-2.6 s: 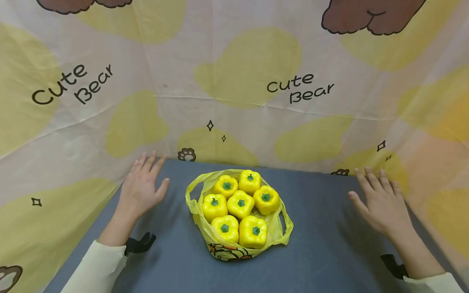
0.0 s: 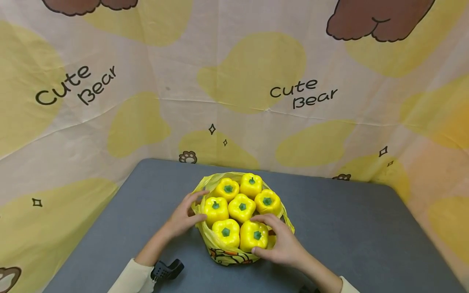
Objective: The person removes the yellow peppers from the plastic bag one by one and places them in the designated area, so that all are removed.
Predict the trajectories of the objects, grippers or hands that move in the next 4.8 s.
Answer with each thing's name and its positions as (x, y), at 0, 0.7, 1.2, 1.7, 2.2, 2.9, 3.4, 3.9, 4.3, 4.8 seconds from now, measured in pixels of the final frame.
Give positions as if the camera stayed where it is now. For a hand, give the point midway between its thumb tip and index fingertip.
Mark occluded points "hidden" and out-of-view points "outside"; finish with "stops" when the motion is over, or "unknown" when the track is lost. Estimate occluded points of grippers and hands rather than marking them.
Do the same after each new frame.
yellow bell pepper: (254, 236) (255, 235) (268, 222) (291, 201) (308, 193) stops
right hand: (249, 236) (250, 233) (262, 220) (287, 196) (306, 187) (308, 187) (309, 187) (311, 186) (313, 186) (289, 191)

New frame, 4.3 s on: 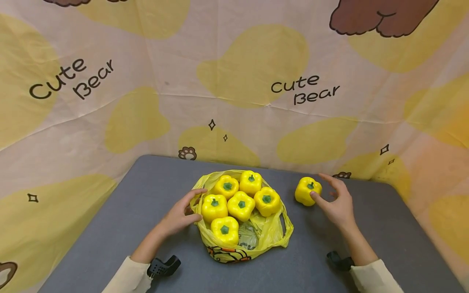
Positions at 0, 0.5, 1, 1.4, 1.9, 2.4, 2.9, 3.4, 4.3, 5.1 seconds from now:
yellow bell pepper: (267, 201) (267, 201) (267, 201) (266, 201) (267, 200) (267, 200) (267, 201) (269, 202) (280, 197) (316, 196)
right hand: (313, 184) (289, 189) (269, 194) (265, 196) (262, 198) (261, 199) (262, 199) (264, 199) (277, 193) (313, 191)

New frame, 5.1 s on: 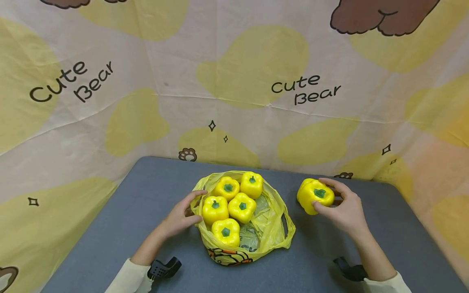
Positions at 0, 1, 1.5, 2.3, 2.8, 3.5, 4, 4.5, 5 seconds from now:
yellow bell pepper: (318, 197) (343, 201) (339, 198) (335, 199) stops
right hand: (315, 192) (342, 196) (337, 193) (333, 193) (332, 195) (329, 184) (308, 182) (273, 181) (255, 178)

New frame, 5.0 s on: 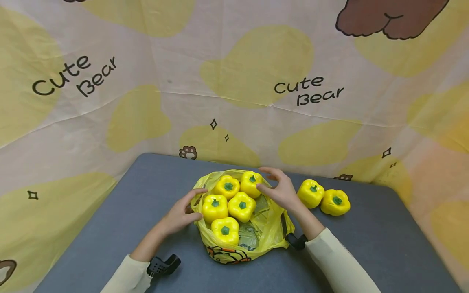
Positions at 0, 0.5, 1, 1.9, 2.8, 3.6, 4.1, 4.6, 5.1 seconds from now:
yellow bell pepper: (251, 184) (252, 184) (252, 183) (255, 182) (277, 179) (322, 173) (347, 176) (365, 181) (371, 190)
right hand: (256, 178) (250, 178) (248, 179) (253, 177) (277, 174) (324, 169) (350, 171) (369, 175) (375, 185)

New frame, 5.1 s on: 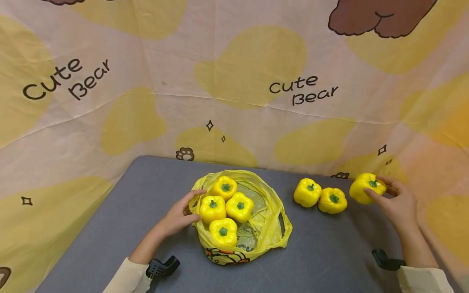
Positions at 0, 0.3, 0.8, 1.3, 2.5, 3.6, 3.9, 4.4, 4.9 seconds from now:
yellow bell pepper: (366, 188) (365, 195) (359, 201) stops
right hand: (371, 183) (367, 190) (362, 196) (361, 197) (364, 188) (304, 194) (293, 193) (272, 195) (256, 198)

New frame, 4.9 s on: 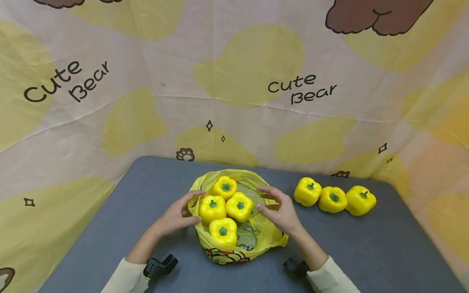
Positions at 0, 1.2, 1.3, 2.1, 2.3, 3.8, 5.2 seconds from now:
yellow bell pepper: (239, 207) (239, 207) (239, 207) (241, 207) (245, 207) (300, 212) (301, 213)
right hand: (255, 198) (234, 200) (233, 200) (237, 199) (242, 198) (299, 203) (303, 199)

